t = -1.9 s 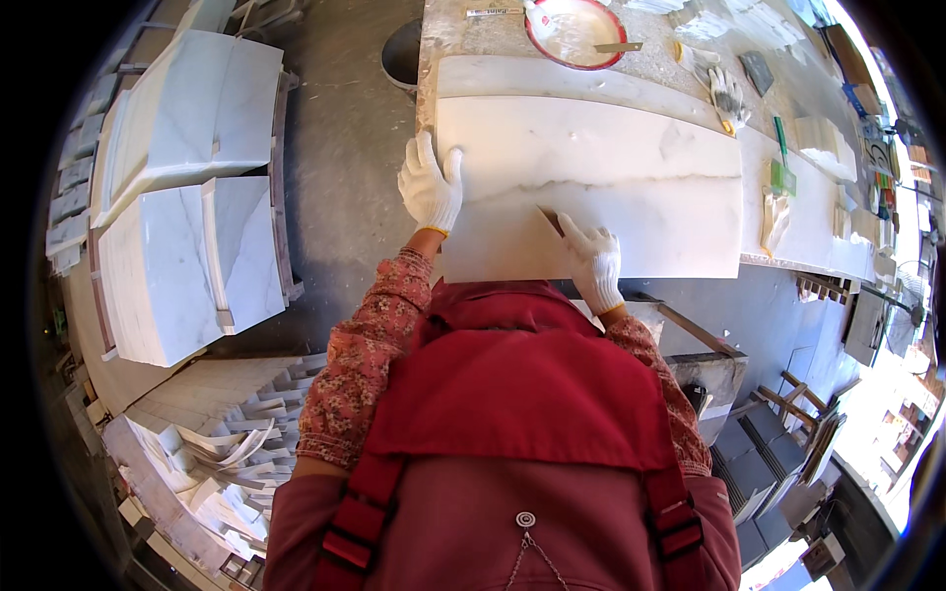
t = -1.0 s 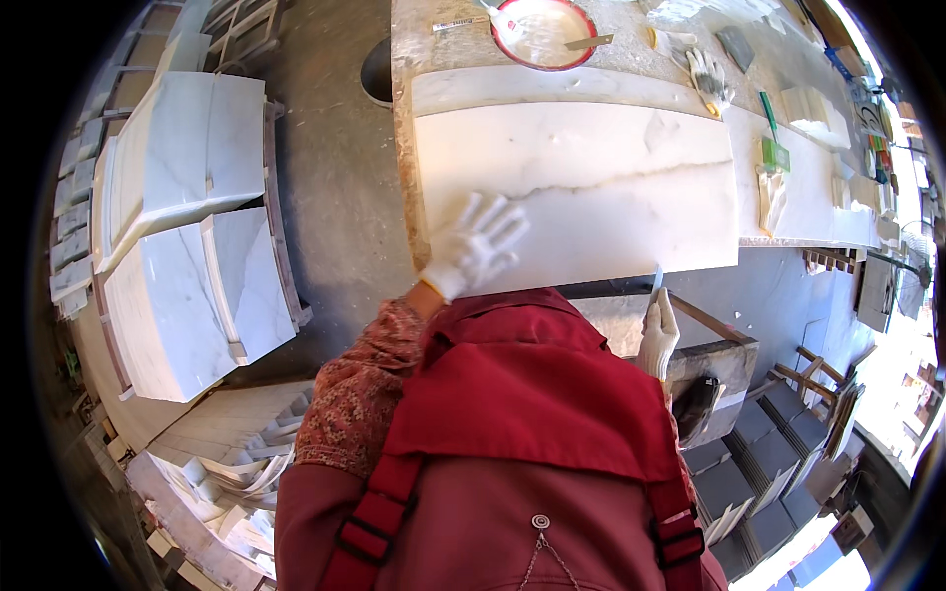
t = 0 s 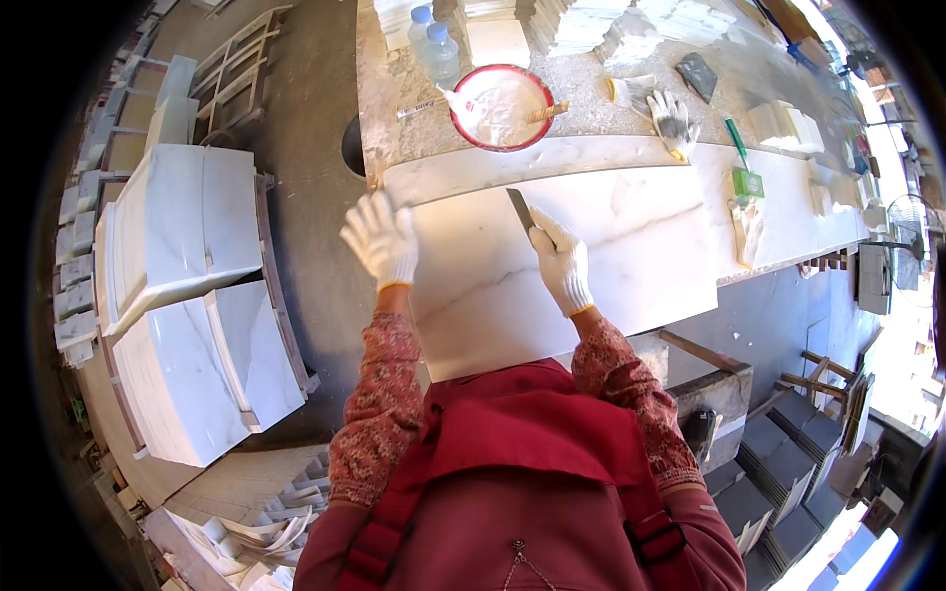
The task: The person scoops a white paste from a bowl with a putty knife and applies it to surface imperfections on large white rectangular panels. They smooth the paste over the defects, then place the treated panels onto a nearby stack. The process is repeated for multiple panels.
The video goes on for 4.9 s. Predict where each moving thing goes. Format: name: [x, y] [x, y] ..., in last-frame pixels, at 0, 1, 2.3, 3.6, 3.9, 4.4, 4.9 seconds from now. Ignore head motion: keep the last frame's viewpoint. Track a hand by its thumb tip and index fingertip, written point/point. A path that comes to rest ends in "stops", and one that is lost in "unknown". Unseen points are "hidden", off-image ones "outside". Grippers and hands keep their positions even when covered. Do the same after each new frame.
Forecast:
flat metal scraper blade: [522, 210] [518, 125] stops
white work glove with gray palm: [673, 123] [670, 121] [509, 292] [558, 430] [556, 429] [556, 427] [596, 344]
left hand: [405, 210]/[378, 192] [407, 239]/[383, 223] [412, 231]/[389, 215] [446, 295]/[440, 260] [431, 380]/[446, 349] [441, 267]/[434, 230] [444, 359]/[453, 328]
right hand: [537, 231]/[535, 210] [695, 131]/[696, 151] [510, 321]/[474, 304] [589, 432]/[581, 414] [575, 426]/[569, 408] [574, 410]/[562, 401] [560, 356]/[568, 343]

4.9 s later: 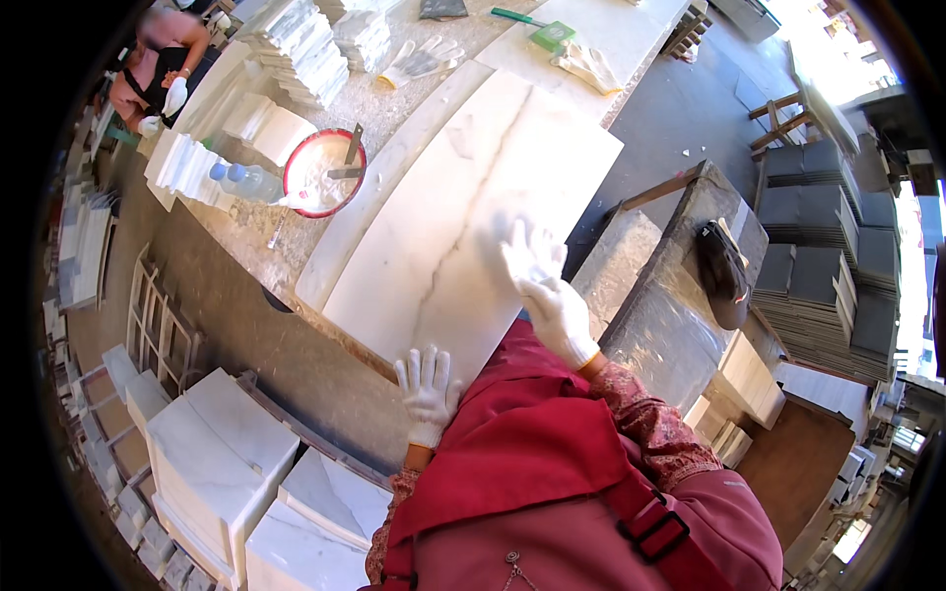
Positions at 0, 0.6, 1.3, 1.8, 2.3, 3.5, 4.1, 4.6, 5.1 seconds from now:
white marble panel with a long central vein: [466, 222] [466, 222] [466, 222] [466, 222] [466, 222] [433, 270] [413, 280] [298, 398] [277, 540]
white work glove with gray palm: [535, 263] [542, 178] [466, 157] [439, 252] [409, 57] [407, 54] hidden hidden hidden
left hand: [459, 381]/[443, 353] [461, 386]/[445, 361] [461, 385]/[445, 360] [431, 338]/[397, 325] [447, 356]/[410, 353] [359, 304]/[324, 310] [329, 330]/[341, 330] [218, 540]/[233, 528] outside
right hand: [529, 298]/[525, 283] [548, 219]/[531, 194] [489, 197]/[467, 179] [460, 241]/[453, 248] [442, 44]/[436, 53] [406, 178]/[409, 184] [337, 205]/[346, 221] [300, 329]/[313, 347] [252, 372]/[259, 398]

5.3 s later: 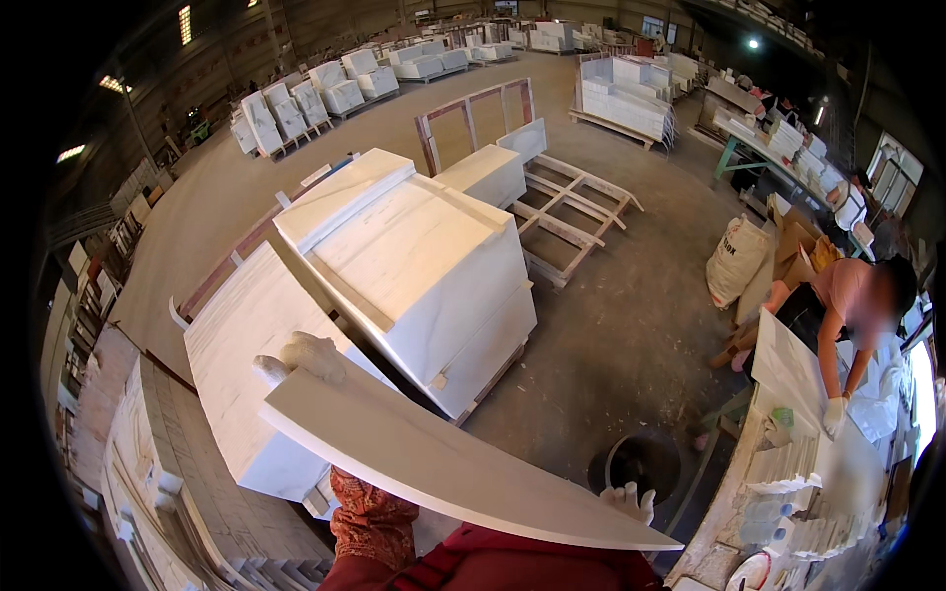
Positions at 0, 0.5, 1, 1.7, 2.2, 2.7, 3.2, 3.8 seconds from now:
white marble panel with a long central vein: [451, 473] [514, 250] [572, 189] [575, 179] [539, 169] [522, 180] [514, 189] [511, 191]
left hand: [262, 350]/[299, 343] [421, 169]/[444, 179] [506, 140]/[522, 146] [500, 212]/[505, 214] [487, 210]/[487, 213] [489, 229]/[487, 232] stops
right hand: [660, 490]/[638, 494] [638, 363]/[627, 368] [667, 277]/[657, 285] [646, 181]/[639, 193] [595, 168]/[599, 177] [558, 173]/[562, 180] stops

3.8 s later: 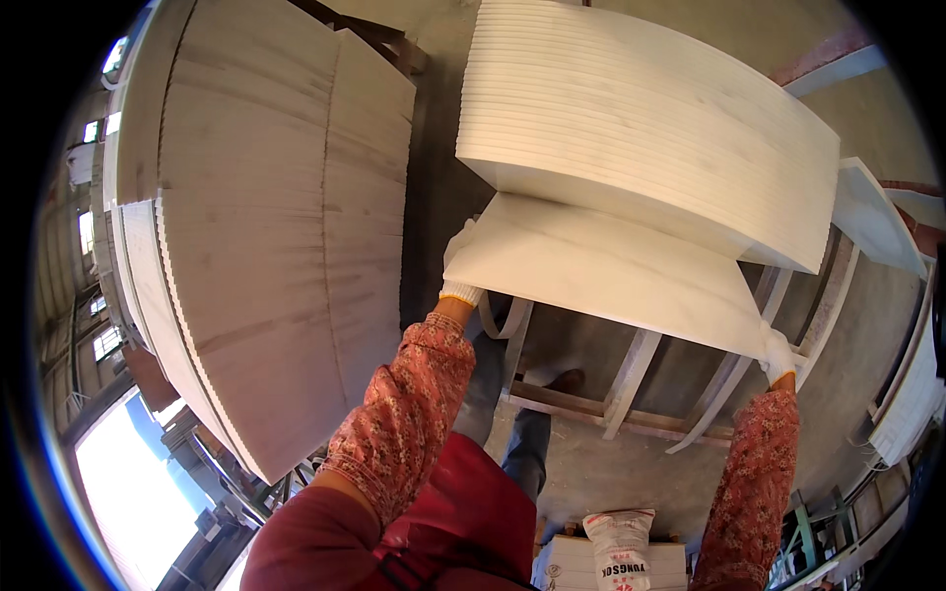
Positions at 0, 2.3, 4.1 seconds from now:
white marble panel with a long central vein: [609, 273] [433, 424] hidden
left hand: [485, 220]/[495, 230] [355, 444]/[369, 428] [176, 476]/[177, 470]
right hand: [764, 317]/[756, 336] [553, 427]/[546, 423] [227, 395]/[236, 393]

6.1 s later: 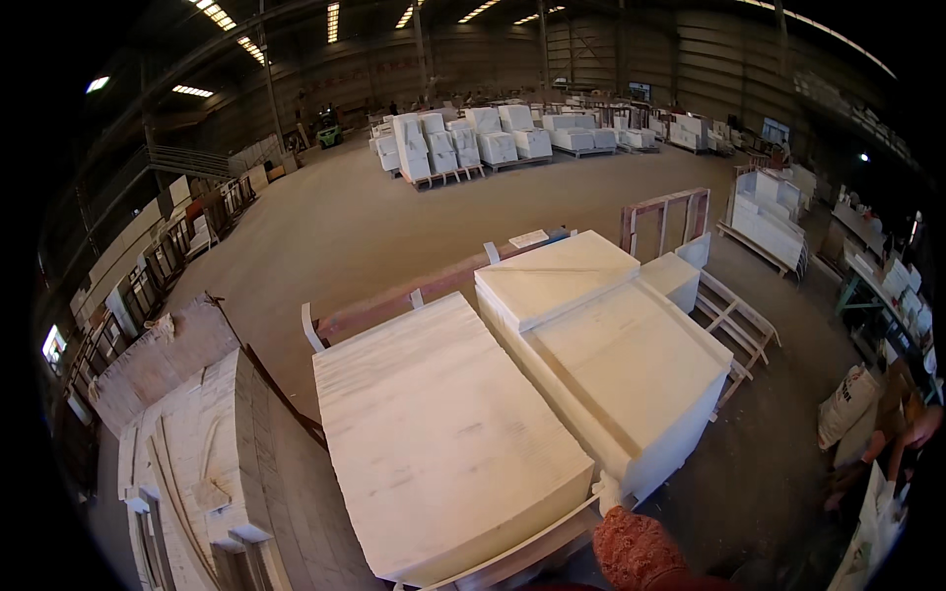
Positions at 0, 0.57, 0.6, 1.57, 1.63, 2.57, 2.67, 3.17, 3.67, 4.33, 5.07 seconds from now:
white marble panel with a vein along one edge: [500, 556] outside outside hidden hidden hidden hidden hidden hidden hidden hidden
left hand: [376, 585]/[382, 577] [401, 540]/[406, 533] [408, 537]/[413, 530] outside outside outside outside outside outside outside unknown
right hand: [610, 470]/[603, 481] outside outside unknown

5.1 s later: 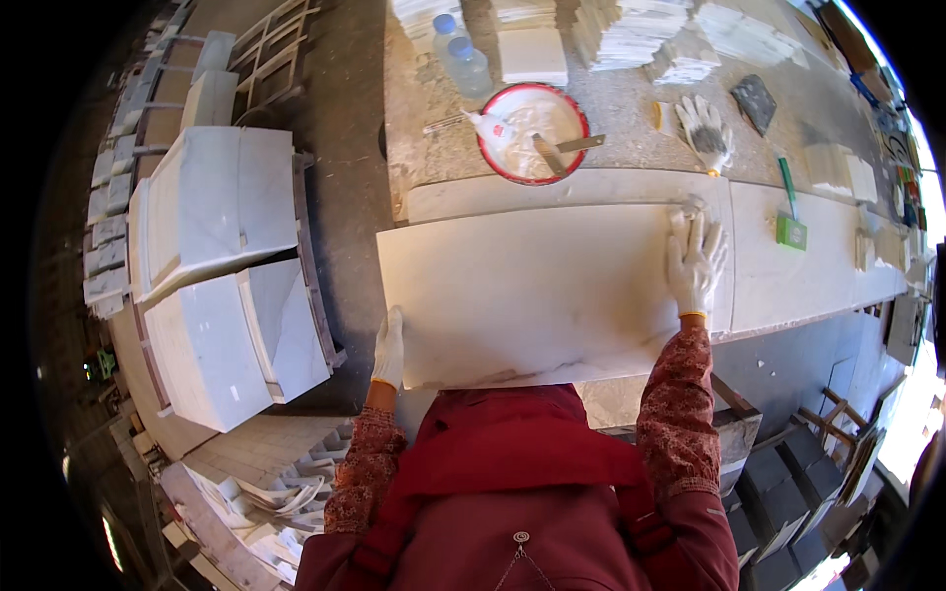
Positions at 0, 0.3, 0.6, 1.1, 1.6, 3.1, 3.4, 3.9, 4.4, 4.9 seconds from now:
white marble panel with a vein along one edge: [540, 295] [535, 294] [542, 296] [531, 297] [531, 297] [531, 297] [531, 297] [531, 297] [539, 297] [561, 292]
cream-colored rag glove: [689, 229] [648, 230] [398, 258] [704, 272] [331, 376] [350, 349] [571, 247] [318, 322] [471, 283] [616, 239]
left hand: [393, 309]/[399, 309] [401, 310]/[408, 310] [387, 305]/[408, 297] [331, 345]/[349, 338] [285, 284]/[300, 276] [338, 308]/[360, 304] [286, 341]/[295, 344] [311, 312]/[331, 305] [393, 310]/[409, 300] [389, 316]/[397, 303]
right hand: [676, 241]/[703, 218] [622, 235]/[654, 212] [400, 282]/[393, 261] [675, 287]/[695, 268] [365, 375]/[353, 358] [379, 355]/[359, 341] [555, 272]/[565, 252] [346, 324]/[330, 307] [485, 304]/[477, 278] [601, 264]/[613, 235]

